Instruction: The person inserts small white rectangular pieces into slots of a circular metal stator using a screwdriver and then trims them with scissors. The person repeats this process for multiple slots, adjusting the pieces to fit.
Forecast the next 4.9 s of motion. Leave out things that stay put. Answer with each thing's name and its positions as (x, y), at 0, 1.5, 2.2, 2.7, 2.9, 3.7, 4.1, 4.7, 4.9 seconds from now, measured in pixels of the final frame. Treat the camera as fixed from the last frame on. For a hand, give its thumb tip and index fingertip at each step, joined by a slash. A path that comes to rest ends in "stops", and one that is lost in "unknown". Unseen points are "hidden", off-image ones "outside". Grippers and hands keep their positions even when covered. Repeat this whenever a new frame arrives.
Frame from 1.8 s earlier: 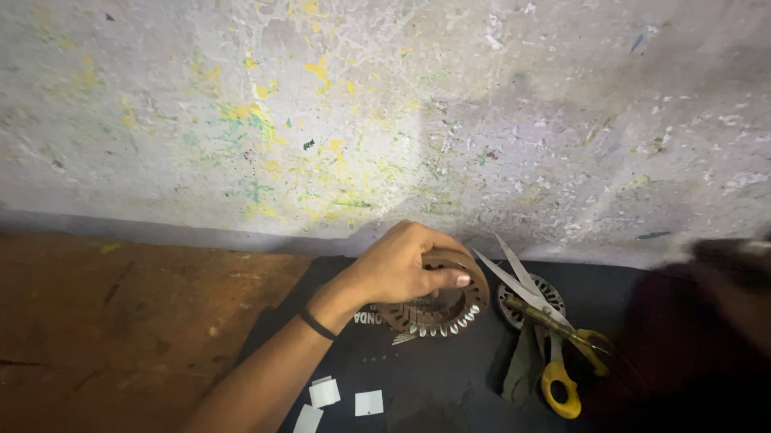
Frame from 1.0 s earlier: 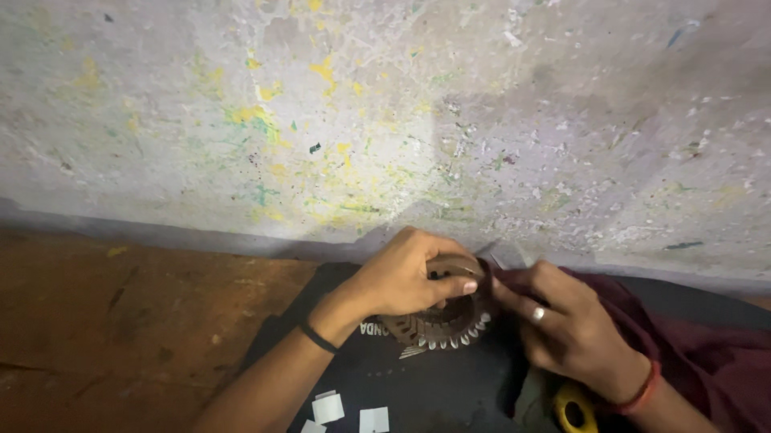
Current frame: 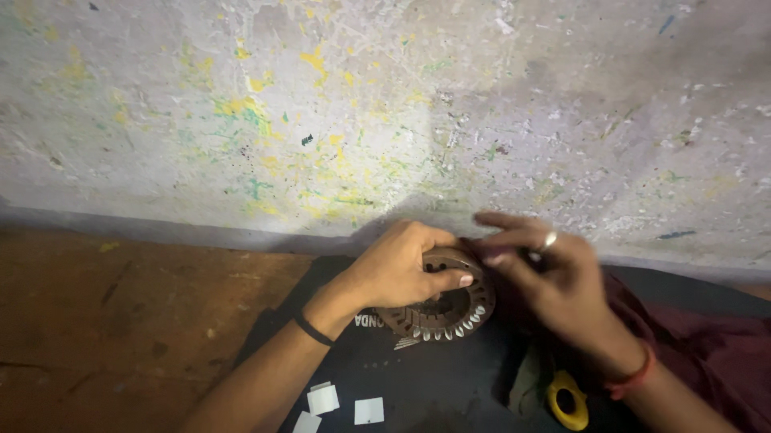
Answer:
circular slotted metal stator with white inserts: (436, 295) (438, 293) (446, 285) (424, 297) stops
maroon cloth: (693, 355) (656, 369) (695, 361) stops
screwdriver with olive-yellow handle: hidden hidden (565, 336) (584, 261) (562, 262) (524, 325) (526, 323) (520, 343) (518, 340)
left hand: (466, 282)/(468, 261) (459, 270)/(467, 254) (461, 252)/(462, 249) (451, 254)/(451, 261) (450, 251)/(449, 255) (454, 260)/(458, 251) (452, 260)/(455, 248) (455, 263)/(457, 252) (458, 267)/(458, 252)
right hand: (492, 259)/(483, 243) (566, 311)/(562, 306) (597, 346)/(581, 321) (583, 261)/(579, 258) (534, 280)/(548, 249) (475, 295)/(491, 294) (475, 288)/(487, 286) (470, 293)/(484, 292) (469, 294)/(487, 297)

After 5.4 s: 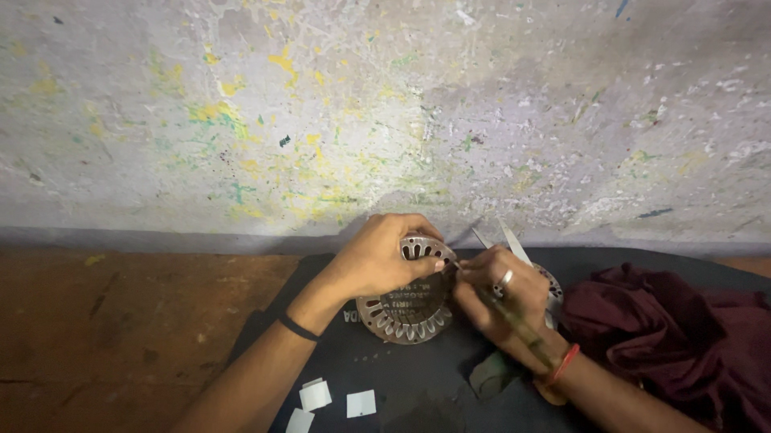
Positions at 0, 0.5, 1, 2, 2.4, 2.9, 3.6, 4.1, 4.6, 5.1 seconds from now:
circular slotted metal stator with white inserts: (407, 291) (408, 290) (406, 291) (409, 290) (409, 289) (406, 291) (431, 285) (401, 287) stops
screwdriver with olive-yellow handle: (510, 316) (510, 319) (498, 327) (509, 317) (510, 311) (506, 317) (555, 245) (519, 283) (497, 314) (495, 314)
left hand: (439, 267)/(438, 244) (439, 263)/(442, 245) (439, 257)/(444, 245) (429, 245)/(441, 241) (429, 244)/(441, 242) (429, 245)/(441, 244) (438, 240)/(446, 247) (421, 232)/(418, 254) (413, 229)/(404, 256) (403, 229)/(414, 235)
right hand: (456, 281)/(468, 284) (457, 282)/(473, 281) (449, 287)/(464, 289) (455, 278)/(470, 285) (455, 281)/(468, 283) (456, 274)/(471, 276) (504, 234)/(507, 238) (472, 262)/(476, 254) (447, 324)/(457, 315) (441, 318)/(452, 310)

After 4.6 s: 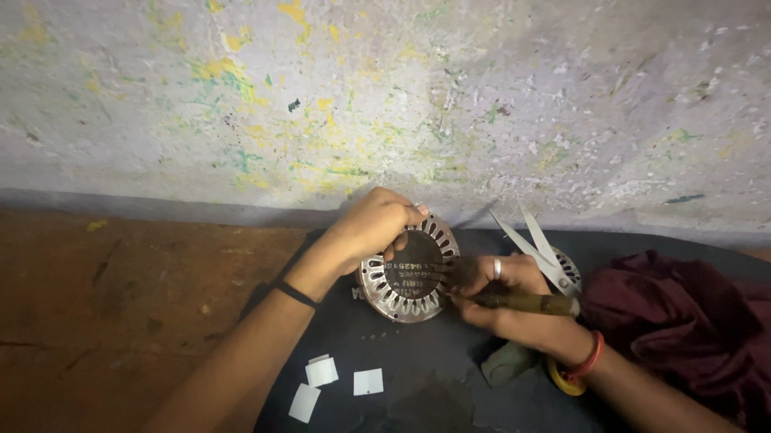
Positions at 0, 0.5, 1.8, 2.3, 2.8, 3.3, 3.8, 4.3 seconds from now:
screwdriver with olive-yellow handle: (512, 300) (511, 300) (511, 317) (511, 321) (525, 325) (516, 320) (516, 321) (506, 355)
left hand: (426, 210)/(415, 237) (416, 209)/(426, 216) (429, 209)/(436, 216) stops
right hand: (459, 309)/(470, 299) (453, 302)/(465, 293) (453, 308)/(473, 304) (458, 308)/(476, 307) (465, 306)/(484, 304) (460, 303)/(484, 300) (460, 303)/(486, 303) (462, 323)/(470, 322)

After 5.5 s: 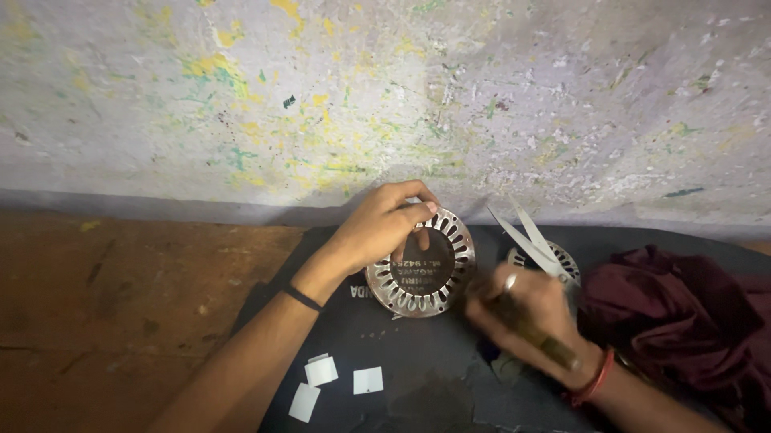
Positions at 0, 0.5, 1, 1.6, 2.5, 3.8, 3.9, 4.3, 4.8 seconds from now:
maroon cloth: (681, 325) (681, 325) (681, 325) (681, 325) (681, 325) (692, 342) (678, 339) (658, 336) (652, 331)
screwdriver with olive-yellow handle: (523, 327) (529, 326) (532, 298) (535, 304) (535, 295) (470, 400) stops
right hand: (466, 307)/(482, 304) (469, 303)/(490, 303) (473, 298)/(487, 297) (476, 295)/(487, 291) (471, 297)/(490, 296) (500, 295)/(498, 275) (485, 297)/(479, 275) (465, 316)/(461, 303) (468, 311)/(461, 299)

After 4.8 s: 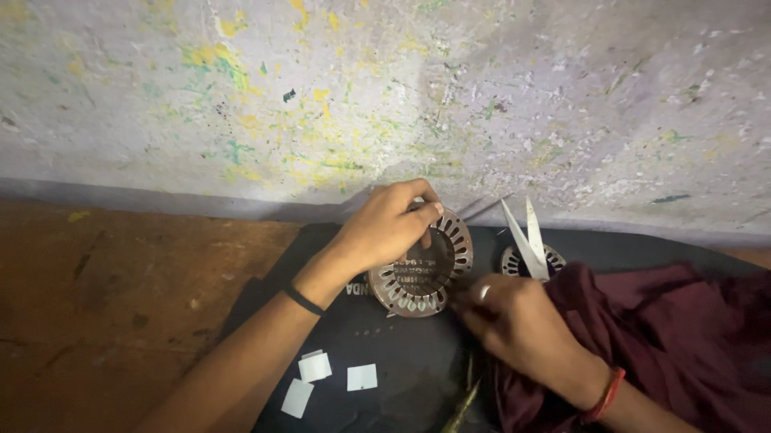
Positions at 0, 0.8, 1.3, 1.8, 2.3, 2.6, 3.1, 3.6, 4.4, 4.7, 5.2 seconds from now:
circular slotted metal stator with white inserts: (419, 262) (421, 265) (418, 265) (411, 261) (405, 253) (419, 252) stops
maroon cloth: (651, 339) (685, 347) (676, 353) stops
grey-green sandpaper scrap: (509, 373) (509, 373) (512, 371) (515, 369) (561, 241) (491, 258) (478, 268) (482, 256) (469, 273) (480, 249) (477, 258)
left hand: (441, 207)/(439, 215) (442, 210)/(441, 217) (438, 211)/(442, 214) (432, 204)/(433, 209) (436, 201)/(434, 207) (435, 191)/(438, 195) (432, 195)/(434, 202) stops
right hand: (463, 314)/(457, 302) (530, 308)/(530, 290) (500, 425)/(486, 416) (510, 398)/(495, 380) (567, 270)/(558, 253) (508, 265)/(507, 255) (461, 279)/(475, 269) (462, 269)/(492, 266) (458, 280)/(481, 267) (464, 268)/(491, 265) (466, 264)/(496, 263)

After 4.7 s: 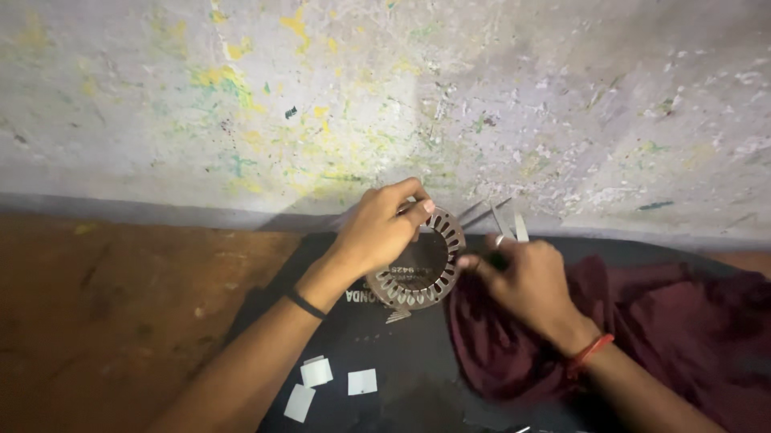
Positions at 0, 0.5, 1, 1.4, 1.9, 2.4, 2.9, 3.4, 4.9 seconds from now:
circular slotted metal stator with white inserts: (414, 256) (416, 257) (417, 257) (421, 263) (436, 269) (429, 266) (423, 251) stops
grey-green sandpaper scrap: (472, 253) (470, 261) (470, 272) (561, 307) (569, 312) stops
small white rectangular piece: (363, 381) (363, 381) (363, 381) (363, 381) (340, 397) (392, 378) (458, 284) (427, 280) (435, 276)
left hand: (430, 206)/(426, 214) (430, 203)/(426, 210) (434, 207)/(430, 213) (444, 214)/(438, 218) (480, 234)/(480, 230) (469, 219)/(465, 218) (460, 203)/(455, 199) (462, 209)/(455, 203) (473, 222)/(468, 214)
right hand: (457, 270)/(484, 268) (460, 267)/(489, 266) (463, 289)/(489, 271) (540, 331)/(575, 300) outside/(347, 410) outside/(392, 407) (470, 314)/(464, 300) (437, 299)/(430, 276) (442, 293)/(434, 271)

